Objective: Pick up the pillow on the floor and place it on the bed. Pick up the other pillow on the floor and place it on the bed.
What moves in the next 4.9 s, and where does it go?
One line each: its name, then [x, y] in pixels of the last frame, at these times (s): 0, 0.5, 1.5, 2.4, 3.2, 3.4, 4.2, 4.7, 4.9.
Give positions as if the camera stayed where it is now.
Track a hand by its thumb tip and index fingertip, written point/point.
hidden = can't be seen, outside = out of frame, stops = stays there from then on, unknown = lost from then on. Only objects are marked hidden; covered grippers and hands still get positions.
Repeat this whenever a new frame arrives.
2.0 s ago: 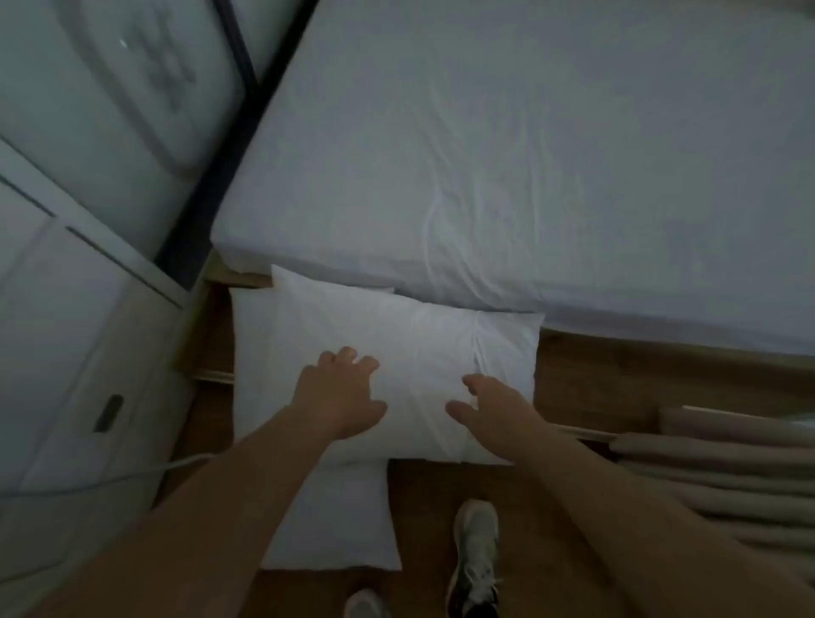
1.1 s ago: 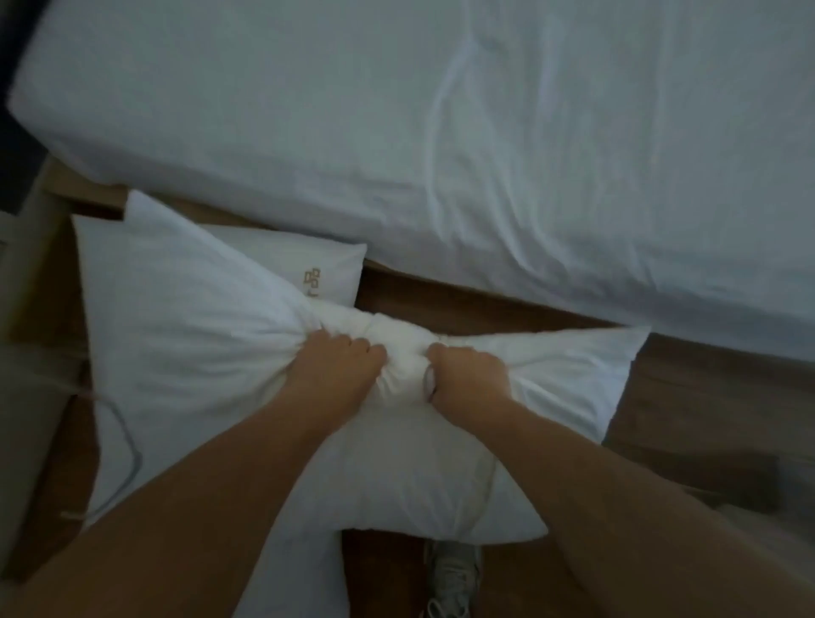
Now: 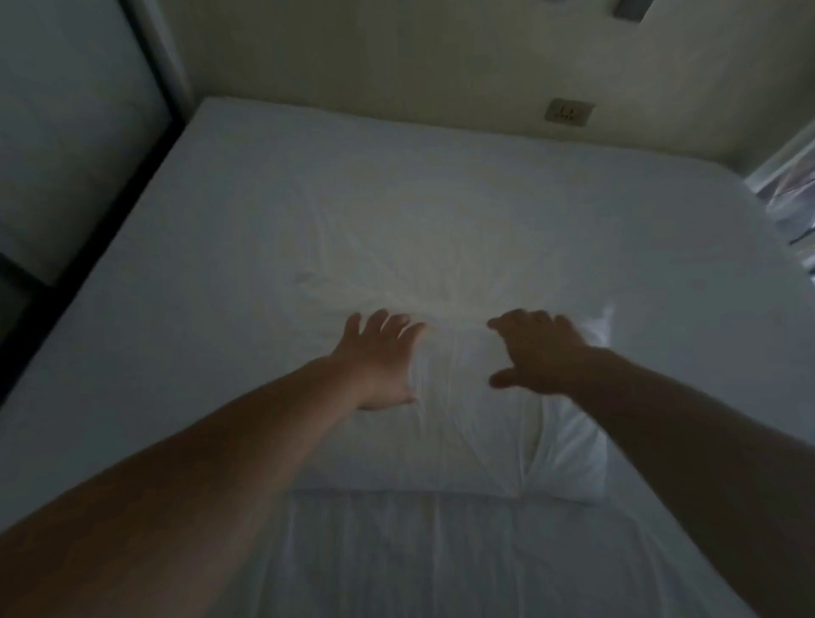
white pillow: outside outside outside outside outside outside [128, 406] [178, 394] [181, 391]
left hand: [415, 393]/[421, 320] [424, 381]/[411, 327] outside outside outside outside [132, 383]/[122, 382] [185, 353]/[149, 349] [174, 353]/[143, 351]
right hand: [485, 379]/[490, 317] [452, 379]/[454, 334] outside outside outside outside [159, 322]/[155, 312] [189, 340]/[193, 325] [189, 344]/[192, 330]

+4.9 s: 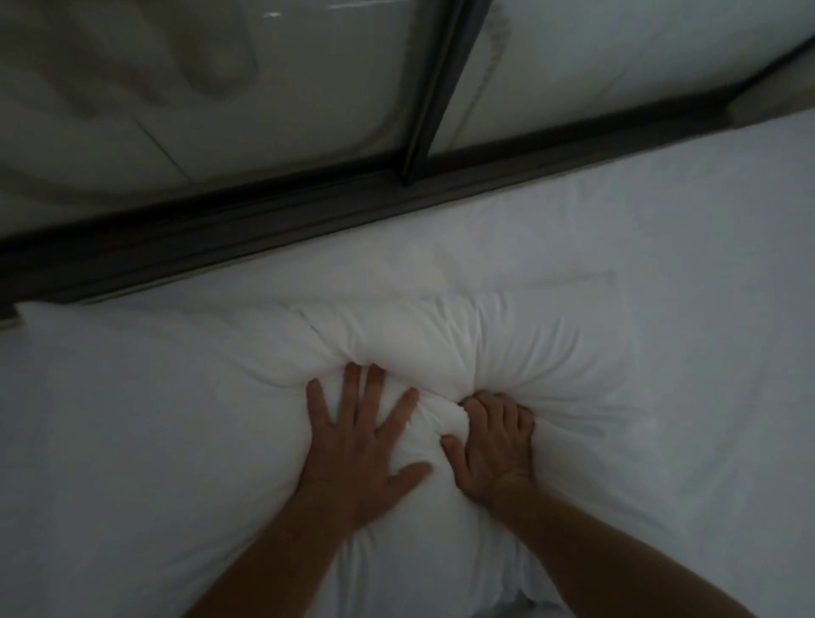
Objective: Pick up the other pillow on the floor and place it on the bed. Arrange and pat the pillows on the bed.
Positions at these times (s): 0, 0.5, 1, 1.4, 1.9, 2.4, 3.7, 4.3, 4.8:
white pillow: [376, 452] [388, 484] [730, 440] [684, 345] [627, 329] [596, 346] [750, 354] [761, 282] [727, 287]
left hand: [426, 460]/[407, 390] [445, 529]/[394, 527] outside [756, 449]/[718, 371] [715, 387]/[646, 311] [679, 365]/[624, 295] outside outside [795, 324]/[755, 274]
right hand: [445, 434]/[465, 409] [501, 482]/[501, 473] outside outside [750, 342]/[750, 289] [699, 345]/[698, 296] outside outside outside

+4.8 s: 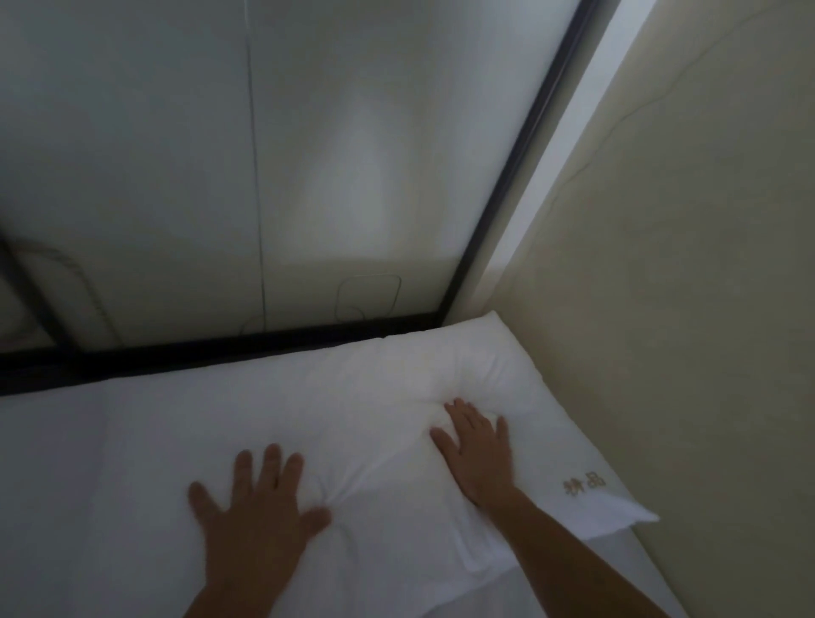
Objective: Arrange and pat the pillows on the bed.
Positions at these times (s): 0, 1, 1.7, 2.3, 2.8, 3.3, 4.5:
left hand: [331, 501]/[298, 446] [262, 614]/[240, 482] [272, 544]/[218, 458] [328, 492]/[292, 447] [296, 555]/[254, 496] [295, 547]/[257, 483] outside
right hand: [439, 428]/[450, 401] [498, 388]/[521, 391] [446, 412]/[458, 370] [396, 468]/[397, 425] [437, 422]/[443, 385] [475, 391]/[491, 362] [20, 563]/[57, 458]

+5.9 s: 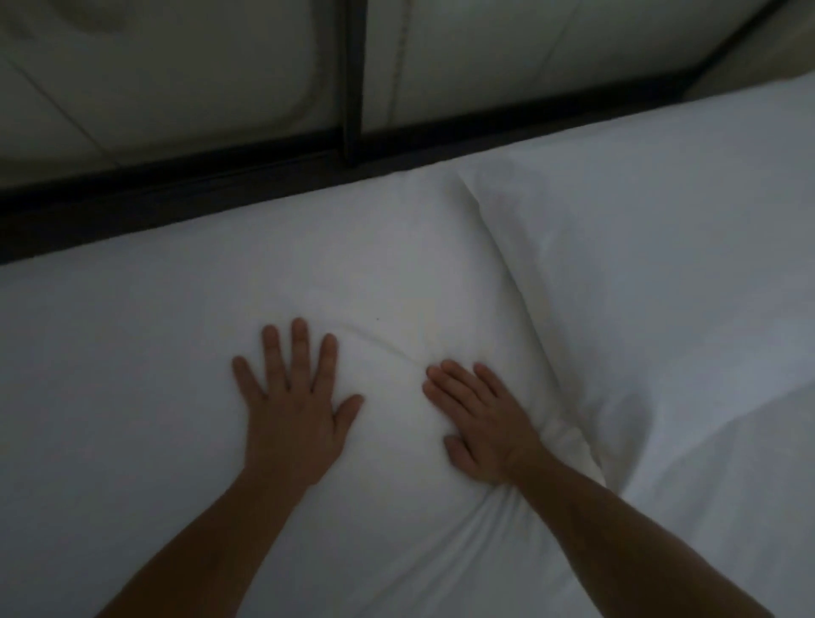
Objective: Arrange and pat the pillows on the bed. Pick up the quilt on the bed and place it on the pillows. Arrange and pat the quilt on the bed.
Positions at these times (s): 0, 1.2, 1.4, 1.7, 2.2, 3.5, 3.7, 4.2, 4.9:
right hand: [445, 433]/[428, 379] outside outside unknown

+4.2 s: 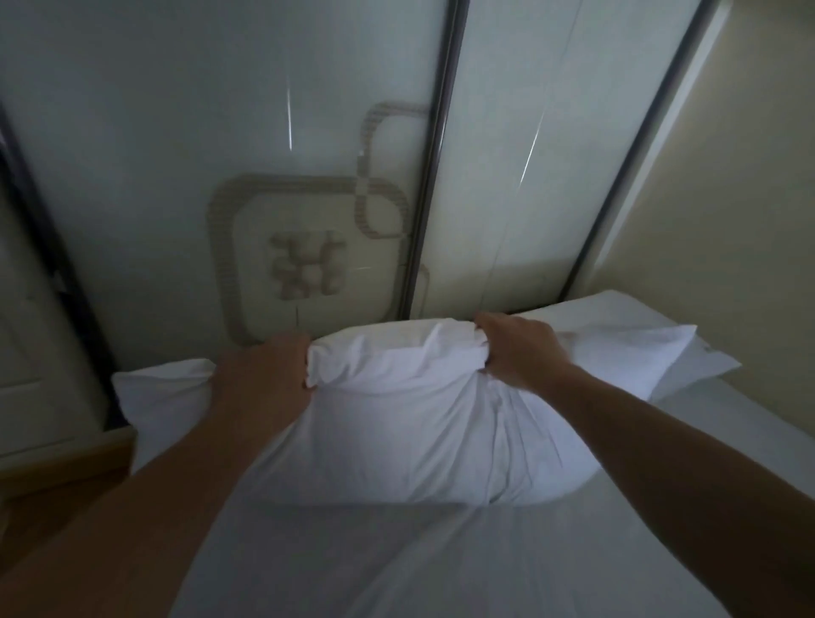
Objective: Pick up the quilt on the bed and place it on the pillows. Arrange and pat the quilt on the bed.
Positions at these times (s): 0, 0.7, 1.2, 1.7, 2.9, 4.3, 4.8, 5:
white pillow: [401, 414] [379, 474] [373, 471] [385, 431] [358, 438] stops
left hand: [313, 366]/[304, 352] [337, 475]/[312, 425] [347, 479]/[328, 427] [321, 413]/[309, 420] [359, 465]/[348, 399] [334, 403]/[307, 380] [394, 451]/[378, 421] [393, 504]/[385, 473]
right hand: [478, 360]/[476, 331] [443, 463]/[450, 410] [438, 449]/[428, 420] [449, 371]/[438, 364] [426, 384]/[440, 372] [400, 384]/[406, 361] [391, 437]/[387, 412] [399, 479]/[383, 448]

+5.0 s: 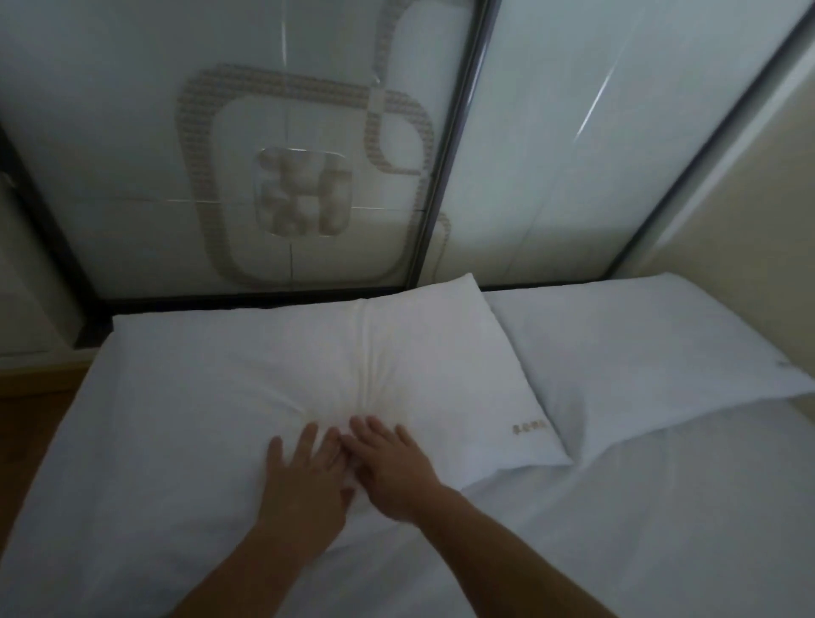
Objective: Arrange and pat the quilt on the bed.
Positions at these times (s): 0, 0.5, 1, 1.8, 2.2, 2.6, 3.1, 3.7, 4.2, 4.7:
white pillow: [318, 401] [318, 401] [318, 401] [318, 401] [318, 401] [318, 401] [318, 401] [305, 428] [301, 437] [303, 437]
left hand: [343, 493]/[343, 452] [320, 466]/[300, 414] [339, 487]/[320, 424] [216, 590]/[205, 491] [228, 597]/[214, 488] [237, 601]/[226, 509] [225, 567]/[251, 488] [189, 590]/[188, 557] [187, 594]/[186, 563] [237, 541]/[218, 477]
right hand: [357, 462]/[346, 423] [382, 425]/[386, 381] [458, 415]/[466, 378] [417, 454]/[426, 397] [446, 480]/[455, 416] [413, 488]/[423, 431] [425, 469]/[415, 421] [439, 478]/[442, 474] [443, 483]/[444, 467] [408, 515]/[404, 445]

